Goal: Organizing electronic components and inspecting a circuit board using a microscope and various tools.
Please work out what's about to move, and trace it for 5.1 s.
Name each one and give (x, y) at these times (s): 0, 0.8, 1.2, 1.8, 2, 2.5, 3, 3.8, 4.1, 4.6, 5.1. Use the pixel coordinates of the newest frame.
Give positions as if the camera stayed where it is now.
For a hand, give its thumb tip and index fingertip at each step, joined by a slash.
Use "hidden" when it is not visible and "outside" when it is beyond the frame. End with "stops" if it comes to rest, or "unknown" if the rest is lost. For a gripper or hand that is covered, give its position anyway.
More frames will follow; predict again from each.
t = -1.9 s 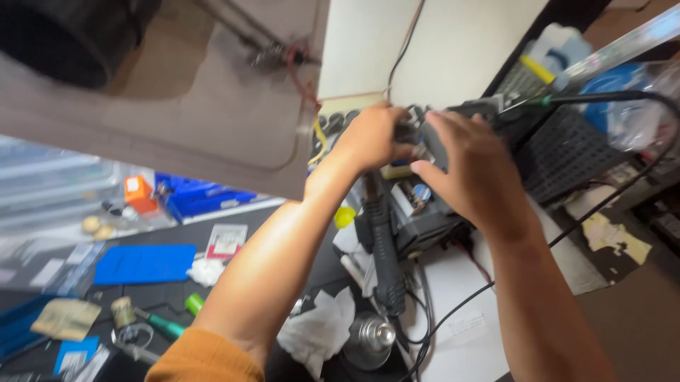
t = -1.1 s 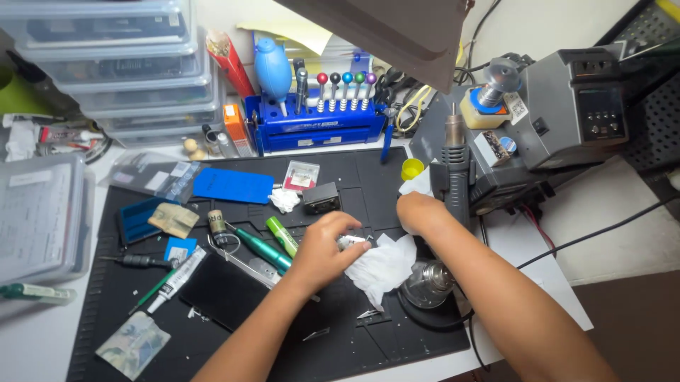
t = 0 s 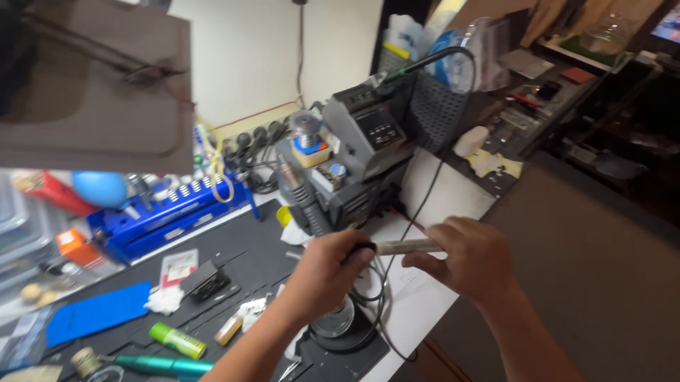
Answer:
silver tube with black cap: (402, 247) (547, 59) (483, 66) hidden hidden hidden hidden hidden hidden hidden hidden
slim metal craft knife: (294, 256) (294, 256) (294, 256) (294, 256) (288, 258) (270, 265) (242, 276) (230, 343) (204, 345) (106, 205) (120, 202)
left hand: (372, 254)/(370, 252) (519, 169)/(499, 148) (505, 169)/(485, 154) (424, 215)/(413, 210) (330, 242)/(326, 241) (258, 306)/(258, 301) (245, 297)/(240, 281) (156, 371)/(165, 366) (127, 370)/(139, 367) (64, 349)/(80, 316) (37, 381)/(51, 356)
right hand: (403, 260)/(430, 234) (570, 63)/(576, 52) (490, 76)/(488, 59) (459, 144)/(458, 130) (339, 232)/(331, 224) (313, 241)/(311, 240) (236, 278)/(235, 269) (288, 321)/(279, 307) (250, 335)/(242, 323) (111, 203)/(119, 197) (109, 193)/(103, 185)

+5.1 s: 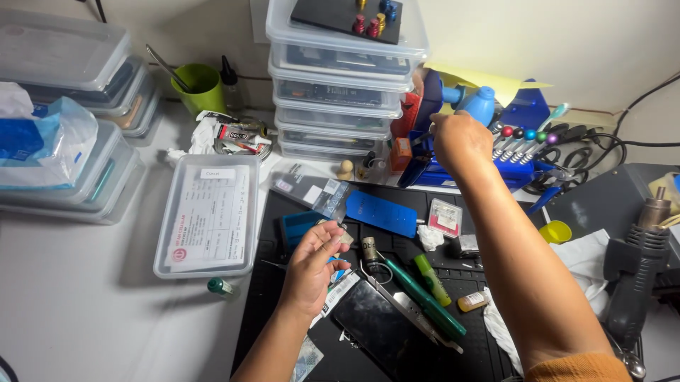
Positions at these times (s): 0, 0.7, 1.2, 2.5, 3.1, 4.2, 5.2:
flat blue plate: (381, 214) (372, 216) (536, 297) hidden hidden hidden hidden
translucent battery pouch: (309, 190) (309, 190) (309, 190) (309, 190) (309, 190) (298, 296) (298, 279)
left hand: (334, 240)/(337, 225) (340, 241)/(338, 227) (523, 281)/(530, 271) outside (367, 258)/(360, 244) (288, 274)/(277, 263) (255, 287)/(257, 285)
right hand: (437, 129)/(433, 119) (390, 218)/(386, 212) (574, 288)/(579, 260) outside (387, 239)/(384, 224) (318, 274)/(310, 265) (324, 242)/(335, 212)

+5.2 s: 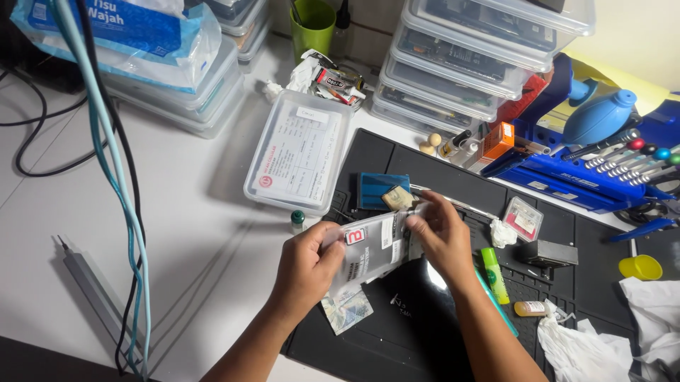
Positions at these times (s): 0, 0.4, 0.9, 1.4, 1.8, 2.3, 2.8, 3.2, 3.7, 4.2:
translucent battery pouch: (372, 248) (364, 287) (324, 317) (359, 352) (347, 372) (361, 372) (397, 379) outside outside (289, 323)
blue-black phone battery: (377, 190) (375, 192) (397, 203) (384, 293) (383, 291) (401, 326) (447, 345) (437, 369) outside (290, 339)
folded tan banknote: (398, 198) (397, 209) (396, 222) (411, 224) stops
left hand: (343, 245)/(343, 243) (335, 256)/(328, 258) (317, 277)/(312, 258) (353, 307)/(349, 298) (352, 346)/(354, 310) (358, 328)/(358, 321) (385, 355)/(386, 355) (397, 354)/(397, 357) (378, 352)/(387, 360) (247, 274)/(260, 279)
right hand: (410, 220)/(425, 195) (385, 193)/(385, 162) (409, 212)/(403, 197) (402, 294)/(404, 274) (398, 294)/(390, 275) (416, 335)/(411, 309) (467, 360)/(474, 330) (446, 379)/(453, 351) outside (354, 191)/(354, 200)

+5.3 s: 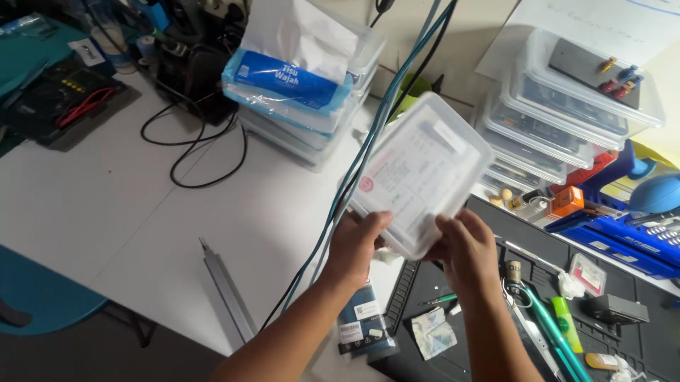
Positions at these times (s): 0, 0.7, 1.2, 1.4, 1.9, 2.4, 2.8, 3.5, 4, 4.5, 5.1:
clear lidded box with receipt and label: (419, 175) (442, 296) (434, 301) (451, 235) (433, 123) (425, 84) (514, 209) outside hidden hidden hidden
blue tissue pack: (287, 85) (287, 85) (287, 85) (287, 85) (276, 88) (278, 94) (220, 70) (220, 70) hidden hidden hidden
left hand: (386, 213)/(385, 198) (374, 316)/(388, 274) (354, 303)/(364, 277) (281, 258)/(297, 235) (278, 134)/(263, 57) (278, 135)/(280, 108) (303, 181)/(295, 137) outside unknown
right hand: (444, 217)/(433, 213) (554, 325)/(505, 304) (538, 340)/(495, 324) (534, 301)/(503, 286) (463, 174)/(463, 178) (472, 138)/(455, 144) (570, 303)/(533, 275) outside unknown

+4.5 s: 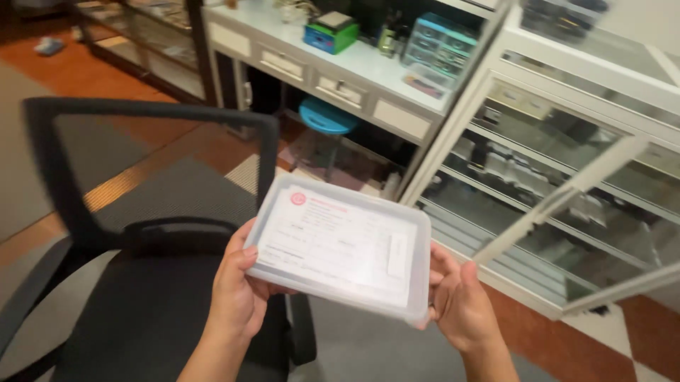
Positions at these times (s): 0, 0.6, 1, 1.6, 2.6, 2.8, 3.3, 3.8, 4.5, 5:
clear lidded box with receipt and label: (340, 248) (464, 164) (456, 121) (446, 76) (453, 67) (450, 67) (454, 36) hidden hidden hidden
left hand: (250, 249)/(267, 219) (393, 158)/(397, 154) (398, 130)/(405, 129) (414, 87)/(412, 88) (426, 75)/(421, 82) (423, 76)/(418, 83) (387, 64)/(380, 63) (347, 117)/(352, 123) (402, 346)/(401, 339) outside
right hand: (473, 265)/(421, 246) (515, 206)/(490, 201) (495, 155)/(477, 156) (477, 98)/(468, 101) (476, 89)/(476, 92) (475, 87)/(474, 90) (425, 56)/(428, 48) (372, 90)/(361, 92) (378, 261)/(369, 266) outside

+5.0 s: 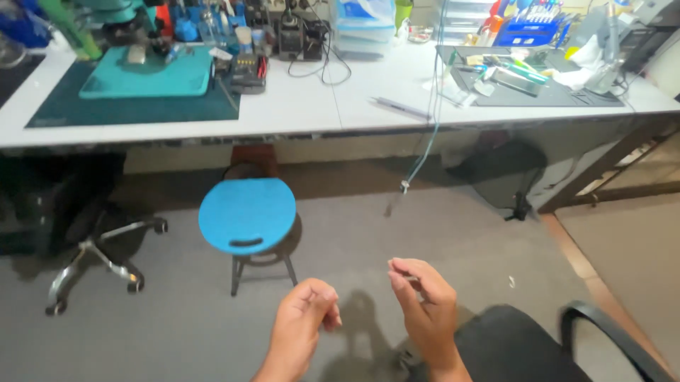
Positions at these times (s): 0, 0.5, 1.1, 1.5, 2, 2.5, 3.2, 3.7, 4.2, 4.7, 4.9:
blue tissue pack: (363, 13) (363, 13) (363, 13) (347, 16) (364, 13) (378, 12) stops
clear box holding receipt and teal phone: (363, 38) (363, 38) (363, 38) (363, 38) (363, 38) (363, 38) (357, 41) (367, 65) (372, 73) (375, 74) (374, 83)
clear plastic lid: hidden hidden hidden hidden outside outside (362, 10) (371, 31) (373, 42) (374, 25) (378, 3)
left hand: (328, 296)/(332, 305) (314, 172)/(315, 167) (338, 63)/(327, 63) (338, 47)/(320, 38) (343, 50)/(338, 35) (352, 72)/(359, 55) (335, 67)/(329, 59) (342, 92)/(333, 83) (335, 71)/(339, 73) (347, 75)/(348, 78) (351, 92)/(352, 83)
right hand: (396, 276)/(396, 264) (365, 169)/(379, 151) (383, 64)/(387, 66) (377, 44)/(390, 46) (375, 43)/(377, 34) (369, 59)/(371, 49) (386, 76)/(388, 83) (382, 85)/(393, 86) (342, 64)/(350, 65) (350, 55)/(355, 63) (359, 41)/(367, 50)

